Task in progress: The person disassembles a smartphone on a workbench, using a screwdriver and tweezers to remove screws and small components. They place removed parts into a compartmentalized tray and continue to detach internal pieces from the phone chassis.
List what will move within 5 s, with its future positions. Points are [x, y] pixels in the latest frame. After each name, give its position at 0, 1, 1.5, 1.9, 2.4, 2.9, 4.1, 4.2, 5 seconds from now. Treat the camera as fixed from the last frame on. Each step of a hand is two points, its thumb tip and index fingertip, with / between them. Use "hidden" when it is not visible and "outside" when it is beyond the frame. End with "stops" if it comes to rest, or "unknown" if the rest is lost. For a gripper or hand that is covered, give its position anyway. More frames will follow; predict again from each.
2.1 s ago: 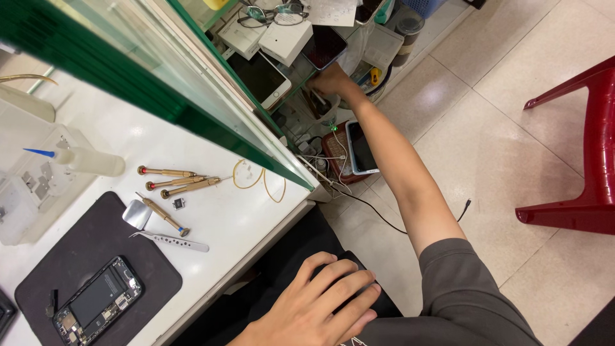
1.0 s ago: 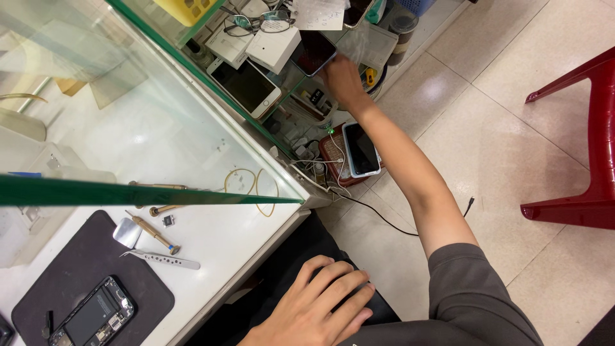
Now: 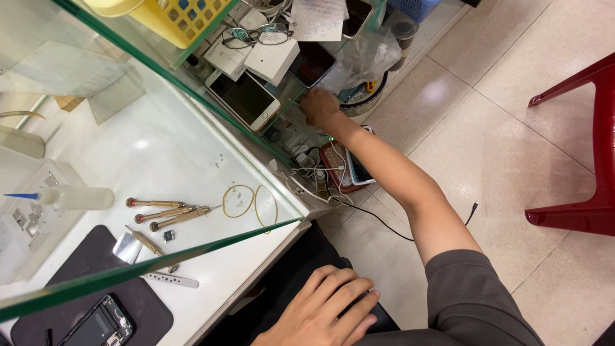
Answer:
translucent plastic tub of tools: [306, 111] [303, 110] [307, 112] [310, 111] hidden hidden [377, 223] [379, 246] [377, 295]
opened phone chassis with battery: [98, 329] [98, 329] [98, 329] [98, 329] [98, 329] [100, 344] [63, 332] stops
left hand: [373, 325]/[373, 296] [369, 325]/[366, 300] [363, 323]/[362, 298] [364, 326]/[363, 300] outside/[241, 329] outside/[115, 333] outside/[246, 332] [305, 343]/[309, 323] [349, 314]/[373, 289]
right hand: [310, 120]/[310, 105] [310, 120]/[309, 109] [305, 115]/[314, 117] [306, 106]/[307, 101] [277, 111]/[283, 105] [275, 117]/[281, 111] [418, 240]/[416, 223] [424, 263]/[422, 243] [423, 302]/[420, 277]

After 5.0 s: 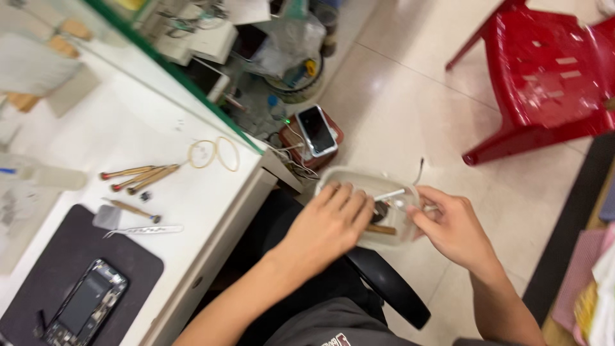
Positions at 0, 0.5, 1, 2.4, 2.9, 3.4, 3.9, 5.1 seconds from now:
translucent plastic tub of tools: [370, 204] [306, 243] [124, 88] [113, 113] stops
curved silver tweezers: [147, 230] [147, 230] [147, 230] [147, 230] [147, 230] [147, 230] [147, 230] [105, 222]
left hand: [350, 223]/[365, 194] [258, 295]/[229, 258] [44, 138]/[41, 118] [340, 213]/[341, 195] [333, 219]/[332, 203] [338, 217]/[331, 201] [337, 232]/[330, 216] [137, 282]/[103, 253]
right hand: [409, 207]/[403, 192] [352, 222]/[337, 188] [137, 93]/[143, 64] [263, 27]/outside outside outside [274, 25]/[267, 17] [156, 216]/[142, 205]

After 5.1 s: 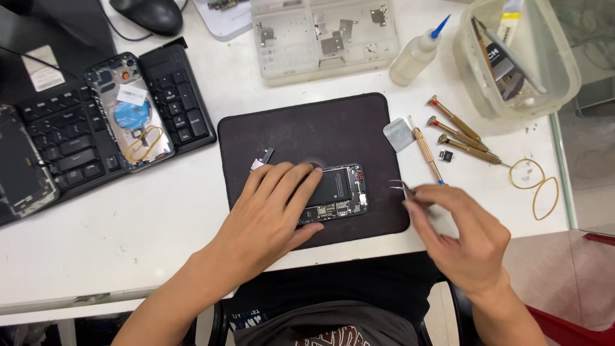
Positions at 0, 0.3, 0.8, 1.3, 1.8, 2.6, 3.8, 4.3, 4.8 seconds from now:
opened phone chassis with battery: [315, 195] [315, 195] [303, 190] [303, 194] [305, 196] [303, 199] [308, 203] stops
curved silver tweezers: [419, 200] [405, 225] [391, 219] [391, 222] [392, 224] [391, 225] [399, 234] [398, 233] [400, 239]
left hand: [318, 229]/[315, 172] [319, 242]/[313, 181] [319, 238]/[342, 207] [336, 240]/[351, 210] [323, 235]/[346, 195] [328, 238]/[345, 197] stops
right hand: [409, 202]/[422, 190] [391, 233]/[391, 206] [392, 232]/[391, 209] [394, 236]/[387, 214] [393, 238]/[385, 215] [392, 238]/[385, 217] [399, 247]/[392, 225] [397, 245]/[392, 225] [400, 250]/[394, 231]

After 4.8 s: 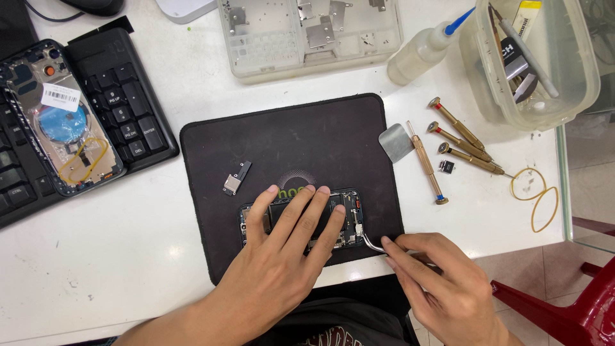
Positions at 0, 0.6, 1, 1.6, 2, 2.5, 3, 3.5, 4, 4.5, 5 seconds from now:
curved silver tweezers: [400, 255] [400, 253] [401, 254] [398, 257] [395, 256] [389, 254] [386, 252] [395, 257] [390, 248] [391, 248] [386, 249]
left hand: [316, 251]/[335, 209] [316, 252]/[337, 210] [315, 252]/[336, 210] [316, 251]/[336, 209] [316, 251]/[337, 209] [311, 249]/[338, 211] [326, 254]/[335, 207] stops
right hand: [392, 257]/[387, 238] [390, 255]/[386, 237] [391, 255]/[386, 237] [385, 262]/[383, 245] [380, 254]/[382, 236] [372, 250]/[378, 233] [378, 247]/[382, 227] [389, 261]/[392, 241] [369, 232]/[371, 219] [370, 233]/[375, 219] [365, 230]/[372, 221]

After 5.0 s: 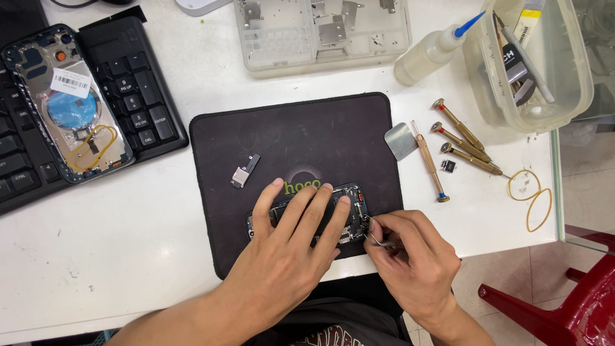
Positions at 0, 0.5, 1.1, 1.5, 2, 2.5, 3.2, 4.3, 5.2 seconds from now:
opened phone chassis with battery: [307, 222] [303, 221] [299, 218] [300, 215] [300, 215] [296, 214] [302, 201] [326, 161] [326, 161]
curved silver tweezers: [390, 244] [475, 237] [408, 244] [388, 208] [431, 227] [391, 253] [431, 239] hidden [469, 188]
gold screwdriver with blue band: [429, 161] [429, 161] [429, 161] [429, 161] [429, 161] [429, 161] [429, 161] [450, 160] [482, 167]
black and silver speaker module: [245, 171] [245, 171] [245, 171] [245, 171] [245, 171] [245, 171] [245, 171] [250, 135] [239, 107]
tiny silver metal bracket: [368, 225] [451, 197] [363, 199] [320, 157] [213, 51] [219, 52] stops
left hand: [333, 251]/[341, 202] [326, 253]/[342, 203] [345, 253]/[349, 207] [309, 169]/[301, 158] [208, 76]/[202, 58] [315, 257]/[320, 184] [300, 223]/[345, 174] [269, 175]/[260, 143] [226, 122]/[226, 92]
right hand: [369, 226]/[377, 217] [456, 198]/[466, 194] [378, 198]/[384, 191] [345, 182]/[349, 164] [396, 209]/[387, 192] [373, 242]/[359, 222] [403, 225]/[400, 198] [451, 184]/[467, 190] [459, 171]/[461, 145]

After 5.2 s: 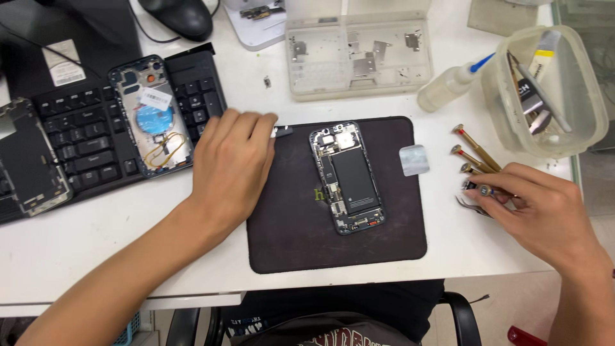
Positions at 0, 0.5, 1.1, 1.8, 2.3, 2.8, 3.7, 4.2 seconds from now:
opened phone chassis with battery: [347, 178] [347, 178] [347, 178] [348, 177] [343, 177] [343, 179] [335, 174] [334, 172]
gold screwdriver with blue band: [492, 192] [306, 140] [426, 186] [382, 214] [346, 221] [347, 226] [356, 215] [362, 207]
black and silver speaker module: [280, 132] [271, 112] [265, 114] stops
small square black component: [469, 185] [387, 155] [290, 120] stops
left hand: [269, 143]/[272, 119] [255, 131]/[255, 108] [346, 247]/[331, 201] [340, 242]/[329, 194] [342, 244]/[333, 199] [338, 243]/[332, 202] [339, 249]/[336, 212] [345, 248]/[342, 217]
right hand: [473, 198]/[474, 174] [305, 145]/[309, 129] [468, 177]/[421, 172] [369, 236]/[387, 195] [356, 250]/[370, 237] [396, 258]/[373, 239] [360, 246]/[344, 202] [374, 229]/[361, 172]

